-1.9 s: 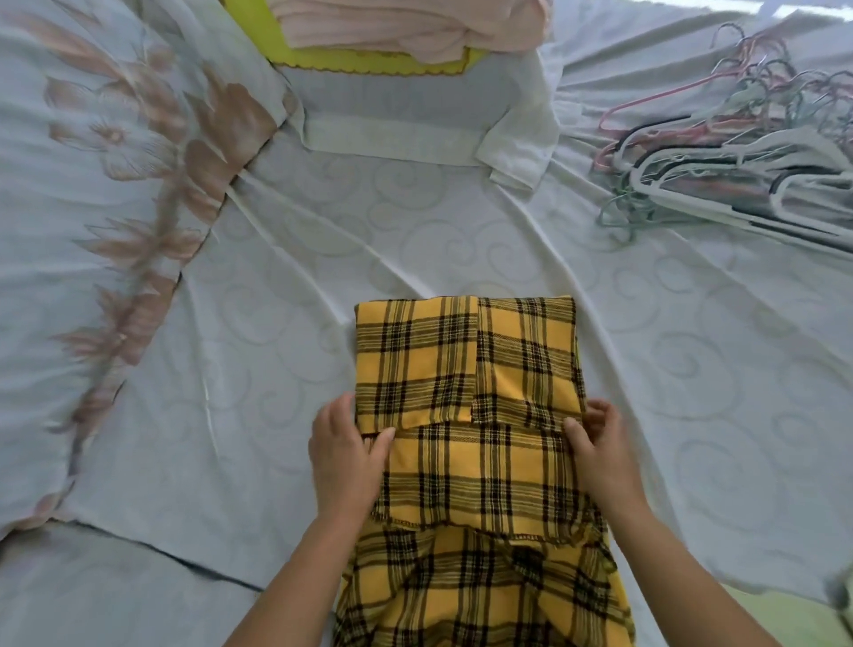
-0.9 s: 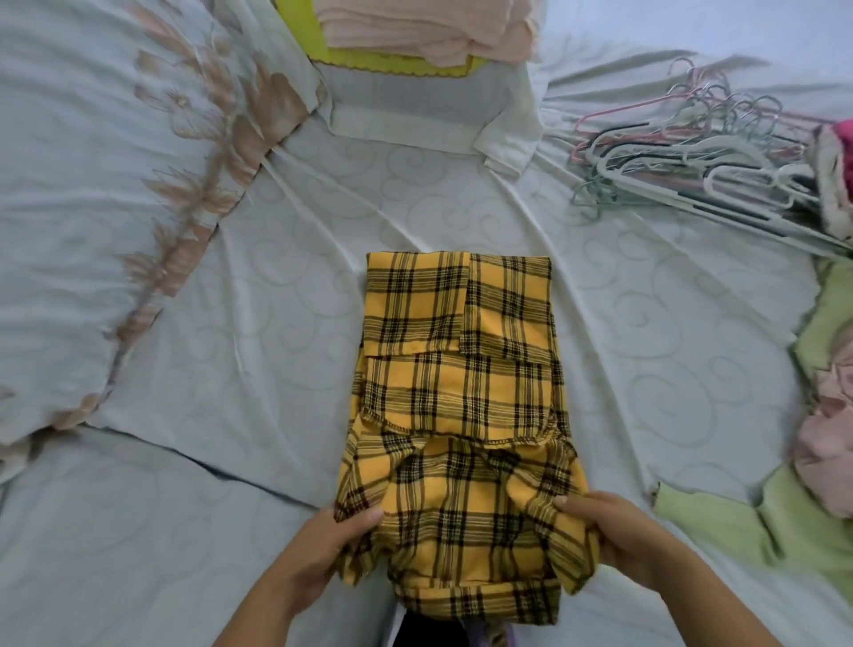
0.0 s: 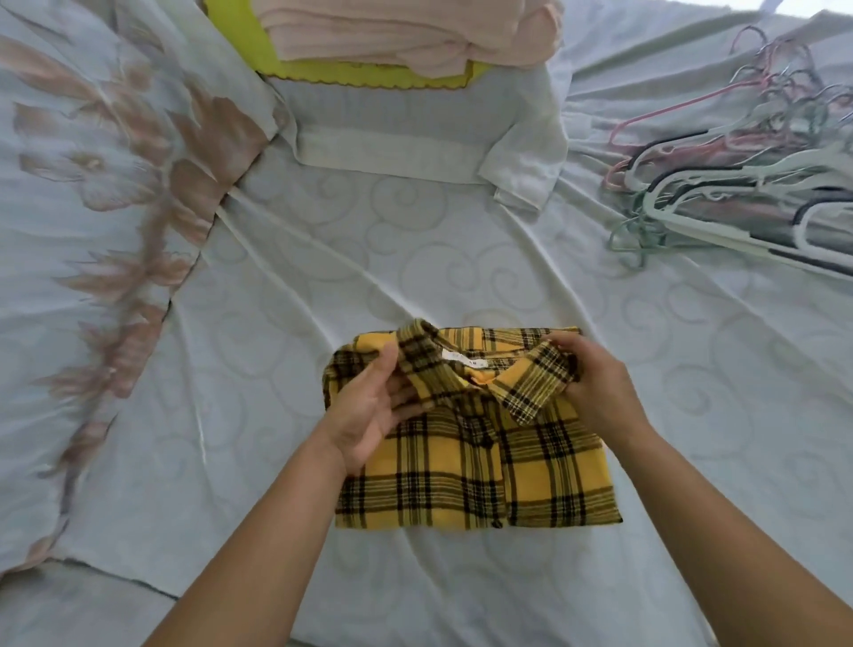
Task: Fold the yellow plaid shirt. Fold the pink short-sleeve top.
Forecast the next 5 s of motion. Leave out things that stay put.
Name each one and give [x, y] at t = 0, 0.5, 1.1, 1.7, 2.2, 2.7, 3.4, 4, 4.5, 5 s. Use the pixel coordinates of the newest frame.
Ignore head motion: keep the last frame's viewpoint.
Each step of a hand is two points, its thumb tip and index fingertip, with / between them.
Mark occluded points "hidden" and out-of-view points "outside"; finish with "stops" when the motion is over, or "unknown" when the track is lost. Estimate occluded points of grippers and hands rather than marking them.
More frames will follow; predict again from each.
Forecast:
yellow plaid shirt: [473, 434] [477, 425] [466, 434] [646, 513] outside outside outside outside stops
left hand: [390, 343]/[426, 356] [354, 363]/[362, 356] [382, 420]/[381, 424] [712, 637]/[727, 627] outside outside outside outside outside unknown
right hand: [545, 380]/[542, 332] [564, 334]/[559, 314] [579, 423]/[573, 429] outside unknown

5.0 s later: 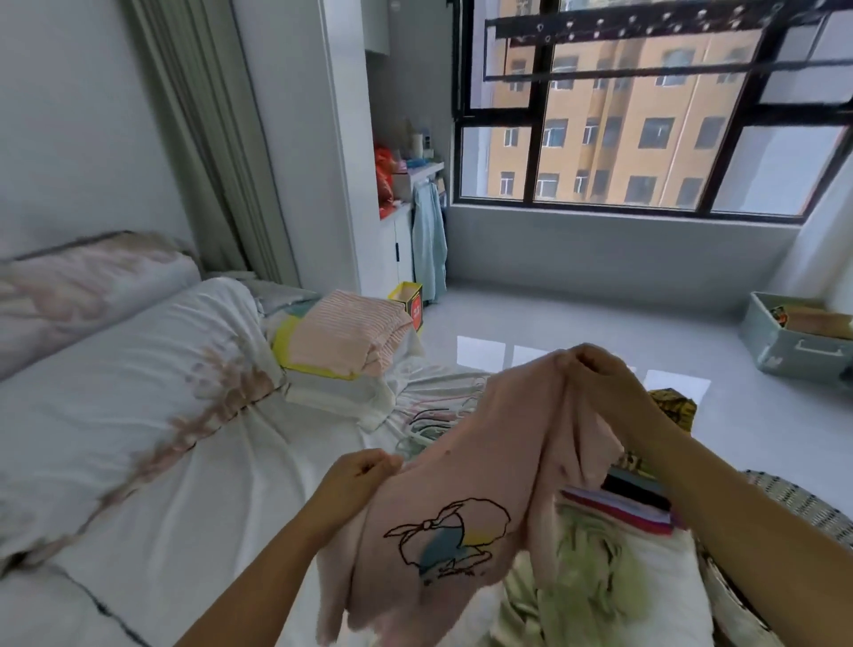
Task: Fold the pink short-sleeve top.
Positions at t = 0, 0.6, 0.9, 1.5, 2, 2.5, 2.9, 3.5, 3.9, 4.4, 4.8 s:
pink short-sleeve top: [460, 507] [221, 400] [215, 340] [271, 320] [206, 291] [168, 305] [156, 314] [247, 332] [225, 279] [261, 390] [288, 474]
left hand: [409, 455]/[396, 487] [284, 397]/[265, 398] [247, 354]/[237, 352] [259, 315]/[264, 308] [235, 263]/[233, 266] [232, 243]/[213, 251] [187, 272]/[205, 274] [260, 297]/[246, 303] [251, 265]/[239, 269] [213, 440]/[205, 442] [185, 552]/[171, 538]
right hand: [558, 353]/[552, 368] [397, 331]/[392, 333] [431, 245]/[420, 252] [483, 227]/[476, 237] [435, 251]/[443, 256] [383, 274]/[394, 287] [400, 242]/[410, 246] [417, 298]/[423, 302] [393, 275]/[396, 274] [355, 466]/[350, 466] [308, 593]/[308, 576]

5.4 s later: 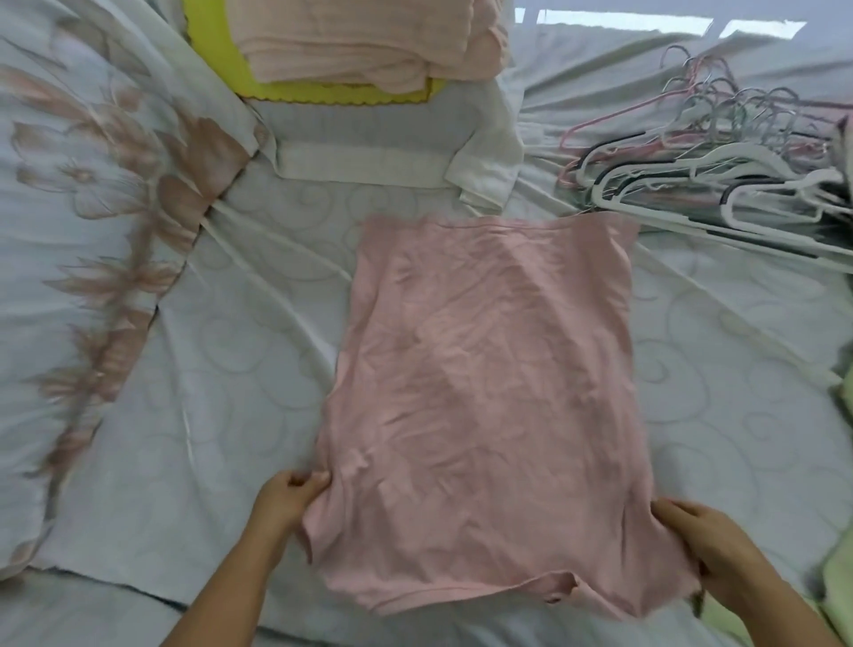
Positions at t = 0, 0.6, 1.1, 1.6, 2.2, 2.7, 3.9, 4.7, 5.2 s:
pink short-sleeve top: [490, 414] [492, 413] [485, 396] [483, 393] [479, 406] [478, 411] [518, 397] [527, 406] [518, 410]
left hand: [328, 475]/[319, 488] [342, 388]/[332, 388] [342, 316]/[331, 317] [332, 254]/[329, 258] [347, 439]/[342, 423] [268, 469]/[274, 462] [401, 228]/[390, 224] [441, 527]/[418, 470] [651, 553]/[627, 477]
right hand: [645, 508]/[639, 514] [643, 383]/[638, 388] [616, 281]/[616, 296] [590, 276]/[612, 251] [479, 398]/[481, 360] [442, 462]/[446, 405] [469, 483]/[459, 456] [531, 510]/[533, 499] [638, 481]/[663, 515]

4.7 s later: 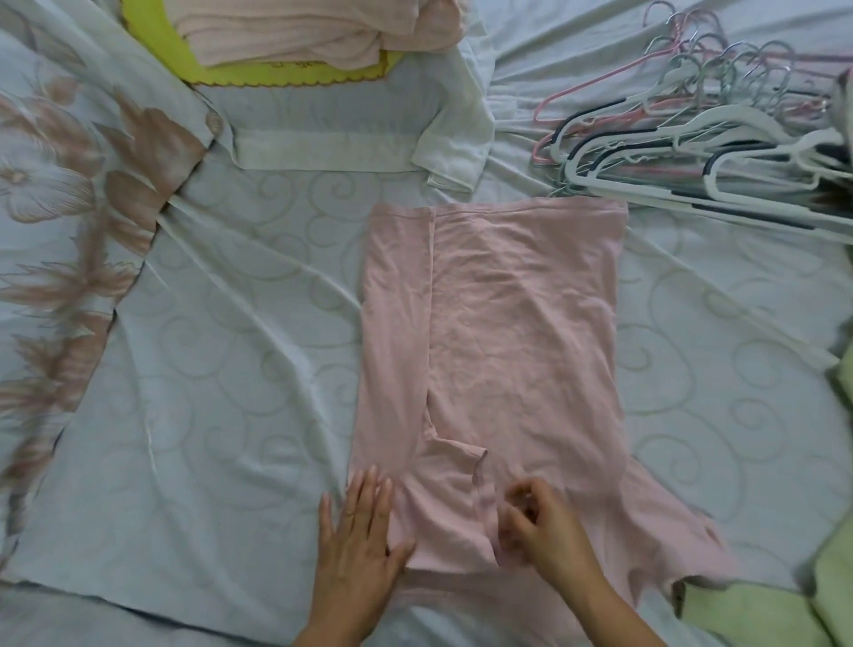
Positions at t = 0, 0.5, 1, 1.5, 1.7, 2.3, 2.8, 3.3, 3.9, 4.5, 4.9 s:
pink short-sleeve top: [500, 400] [491, 406] [478, 406] [468, 397] [443, 396] [447, 404] [446, 407] [440, 376] [450, 297] [440, 394] [559, 453]
left hand: [411, 530]/[387, 471] [626, 554]/[604, 473] [462, 486]/[449, 468] [444, 469]/[443, 462] [382, 494]/[386, 483] [411, 510]/[394, 501] [385, 540]/[359, 534] [357, 452]/[375, 459] [395, 346]/[380, 360] [354, 395]/[368, 425] [457, 402]/[492, 394]
right hand: [504, 510]/[505, 498] [615, 477]/[640, 512] [606, 343]/[598, 352] [602, 224]/[586, 231] [534, 209]/[522, 210] [504, 501]/[521, 484] [507, 574]/[519, 573] [538, 444]/[524, 452] [510, 341]/[534, 341] [521, 474]/[499, 452] [649, 497]/[614, 467]

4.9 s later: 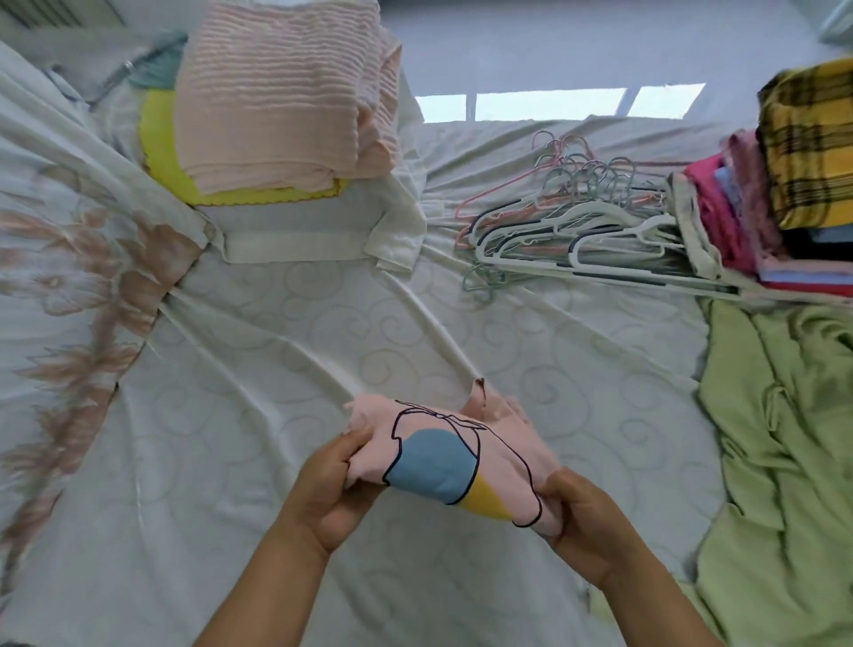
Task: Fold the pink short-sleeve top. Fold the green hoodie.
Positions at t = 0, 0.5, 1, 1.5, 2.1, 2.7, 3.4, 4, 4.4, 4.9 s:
pink short-sleeve top: [450, 456] [809, 467] outside outside outside stops
green hoodie: [780, 480] [780, 480] [780, 480] [780, 480] [780, 480] [780, 480] [743, 452] [668, 472] [687, 469] [714, 471]
left hand: [376, 424]/[404, 417] [688, 449]/[703, 437] outside outside outside/[844, 130] [738, 376]/[710, 378] [626, 394]/[618, 392] [584, 433]/[592, 450] [613, 410]/[655, 433] [655, 425]/[610, 433]
right hand: [530, 492]/[503, 471] outside outside outside outside outside outside [732, 465]/[740, 470] [675, 410]/[694, 412] [833, 376]/[821, 381]

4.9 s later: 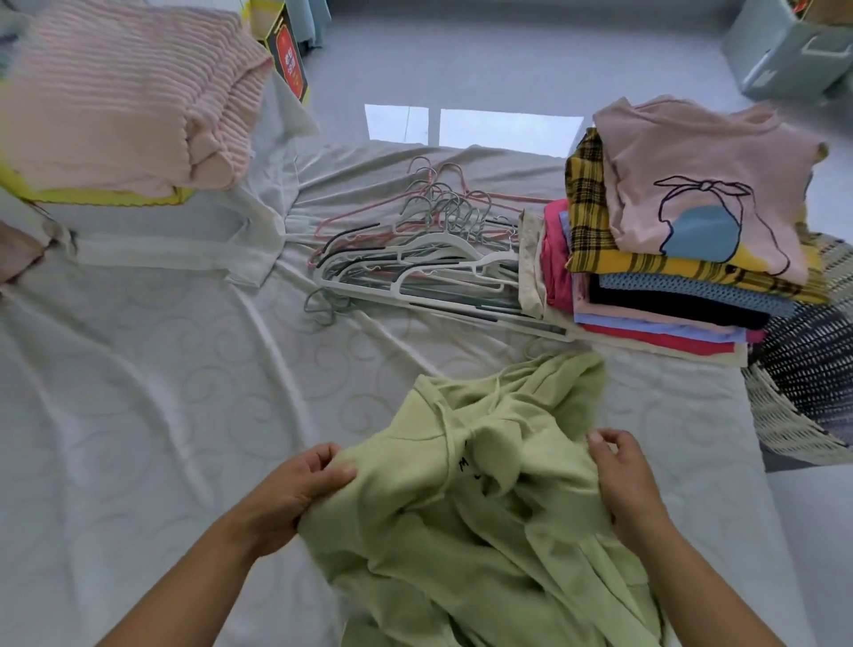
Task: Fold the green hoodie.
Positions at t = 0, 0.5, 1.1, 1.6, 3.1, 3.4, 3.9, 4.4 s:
green hoodie: [480, 514] outside hidden hidden [237, 465] [236, 464] [205, 454] [243, 461]
left hand: [361, 472]/[350, 474] [271, 571]/[236, 493] unknown
right hand: [586, 427]/[581, 430] [756, 517]/[761, 516] unknown

